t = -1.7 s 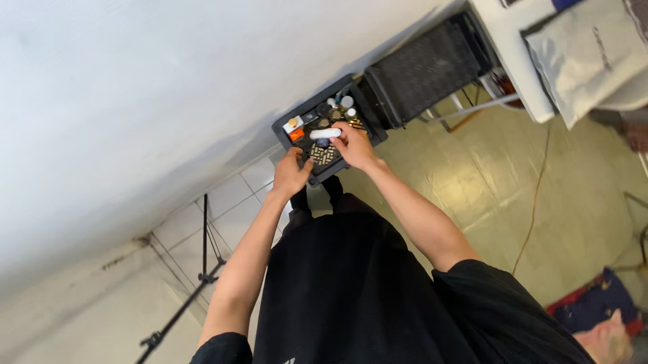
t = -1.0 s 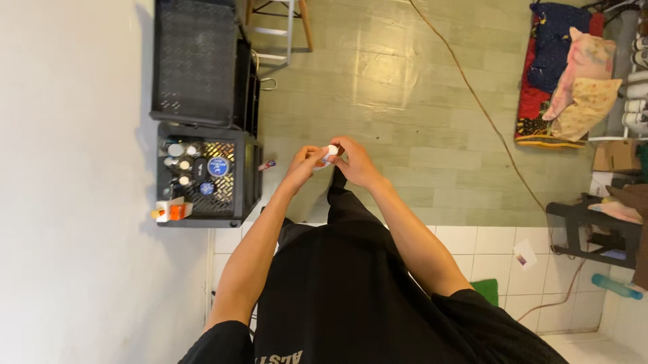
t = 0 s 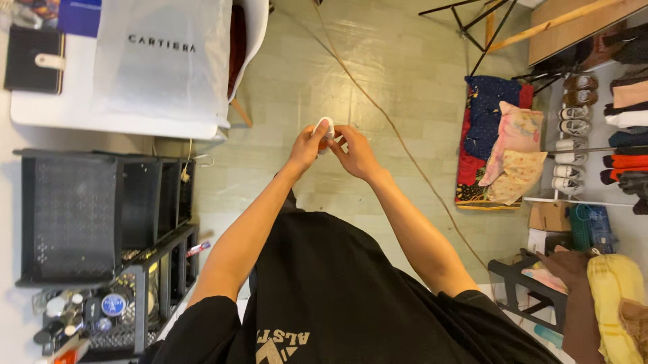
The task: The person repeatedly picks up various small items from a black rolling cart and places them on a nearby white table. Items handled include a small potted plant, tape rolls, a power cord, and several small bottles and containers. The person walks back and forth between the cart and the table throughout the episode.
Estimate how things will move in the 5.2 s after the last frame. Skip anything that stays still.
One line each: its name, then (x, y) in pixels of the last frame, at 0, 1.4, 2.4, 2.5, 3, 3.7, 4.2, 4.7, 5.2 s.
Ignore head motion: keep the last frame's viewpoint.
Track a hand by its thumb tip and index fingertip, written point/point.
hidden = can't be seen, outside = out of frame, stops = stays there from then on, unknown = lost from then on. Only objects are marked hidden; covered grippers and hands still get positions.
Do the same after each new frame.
small white bottle with orange label: (325, 130) outside outside outside outside outside outside hidden hidden
left hand: (324, 121)/(326, 131) outside (78, 24)/(80, 36) (73, 18)/(75, 31) (56, 8)/(60, 25) (160, 66)/(160, 80) (327, 179)/(326, 185) (351, 266)/(350, 269) (340, 356)/(341, 354)
right hand: (329, 143)/(330, 130) outside outside outside outside (119, 43)/(99, 41) (307, 171)/(296, 177) (330, 272)/(325, 274) outside

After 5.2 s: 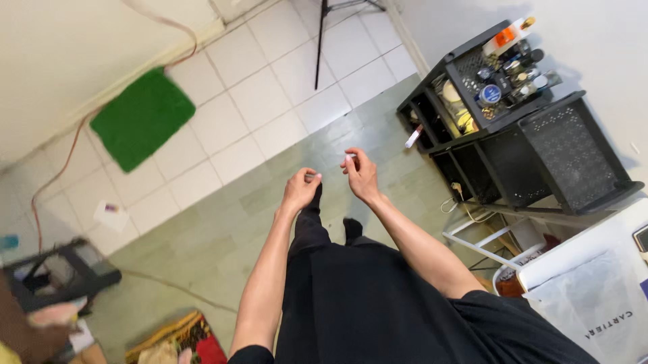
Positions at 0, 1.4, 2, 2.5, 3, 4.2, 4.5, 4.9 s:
small bottle with orange cap: (503, 38) (503, 38) (492, 42) (511, 39) (466, 113) (345, 328) outside outside
left hand: (320, 170)/(314, 167) outside outside (520, 0)/(509, 1) (492, 95)/(476, 101) (361, 344)/(348, 326) outside outside
right hand: (347, 154)/(346, 149) (503, 39)/(520, 29) (502, 31)/(511, 30) (526, 25)/(542, 26) (489, 93)/(502, 101) (344, 342)/outside outside outside

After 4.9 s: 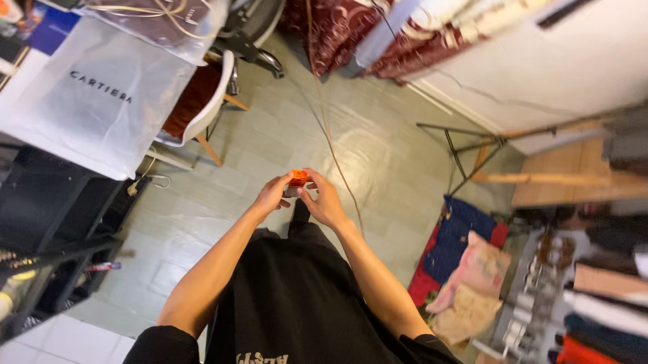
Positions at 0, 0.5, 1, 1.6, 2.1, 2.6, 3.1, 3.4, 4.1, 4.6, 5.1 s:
small bottle with orange cap: (296, 182) (195, 82) outside outside outside outside outside outside hidden hidden hidden
left hand: (290, 171)/(294, 178) (180, 80)/(196, 86) outside/(73, 15) (45, 28)/(55, 44) (56, 39)/(67, 53) (54, 52)/(65, 68) (137, 186)/(143, 191) (229, 271)/(231, 270) outside outside outside
right hand: (297, 188)/(303, 163) (193, 82)/(176, 52) outside outside outside (6, 3)/outside (140, 169)/(101, 161) (211, 262)/(181, 270) outside outside outside

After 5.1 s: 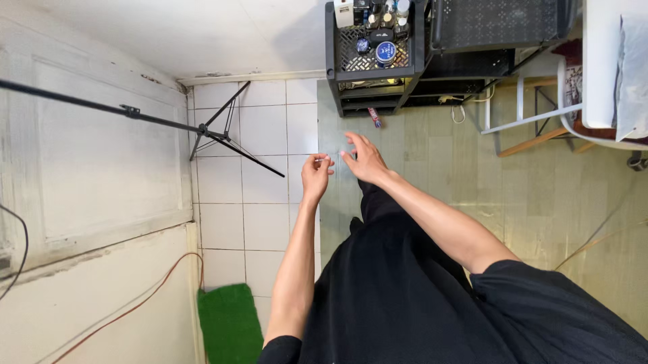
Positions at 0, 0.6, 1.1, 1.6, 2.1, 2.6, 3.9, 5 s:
white perfume bottle with gold cap: (344, 12) (344, 12) (341, 14) (344, 26) (408, 124) (444, 236) outside outside
left hand: (327, 158)/(326, 157) (285, 74)/(285, 76) (274, 39)/(274, 43) outside/(340, 13) (417, 98)/(405, 121) (463, 226)/(449, 237) outside outside
right hand: (343, 155)/(347, 134) (348, 7)/outside outside outside (408, 97)/(447, 103) (465, 241)/(502, 258) outside outside

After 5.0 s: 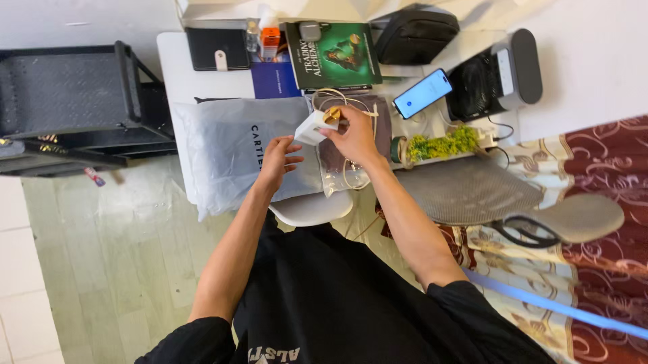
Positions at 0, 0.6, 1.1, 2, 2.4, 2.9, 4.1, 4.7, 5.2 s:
white perfume bottle with gold cap: (316, 126) (280, 57) (282, 58) (281, 59) (281, 59) (281, 59) hidden hidden hidden
left hand: (289, 137)/(291, 137) (235, 150)/(242, 149) (239, 149)/(246, 150) (273, 137)/(277, 139) (270, 190)/(272, 189) (221, 312)/(227, 304) outside outside outside
right hand: (322, 131)/(328, 114) (284, 60)/(286, 38) (285, 59)/(288, 39) (304, 136)/(315, 102) (293, 193)/(289, 163) (252, 300)/(226, 287) outside outside outside

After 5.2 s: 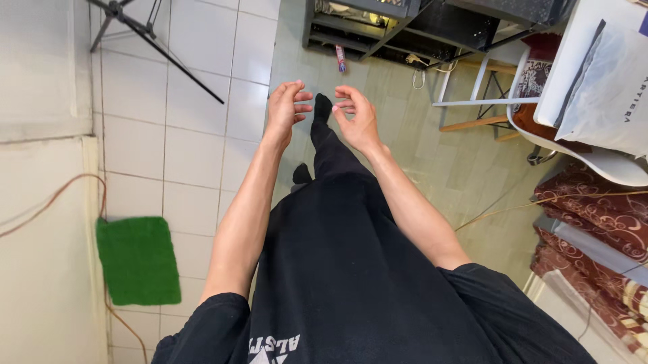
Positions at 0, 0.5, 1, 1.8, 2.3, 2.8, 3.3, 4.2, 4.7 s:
round jar with blue lid: outside outside outside (391, 1) (402, 130) (371, 273) (419, 332) (545, 331) (626, 263)
left hand: (298, 82)/(302, 87) outside outside outside/(391, 2) (415, 130)/(408, 131) (377, 280)/(369, 269) (426, 339)/(416, 326) (556, 341)/(537, 324) (627, 275)/(617, 255)
right hand: (336, 107)/(339, 87) outside outside outside (410, 133)/(417, 134) (374, 281)/(382, 278) (417, 334)/(426, 346) (545, 344)/(567, 345) (623, 279)/outside

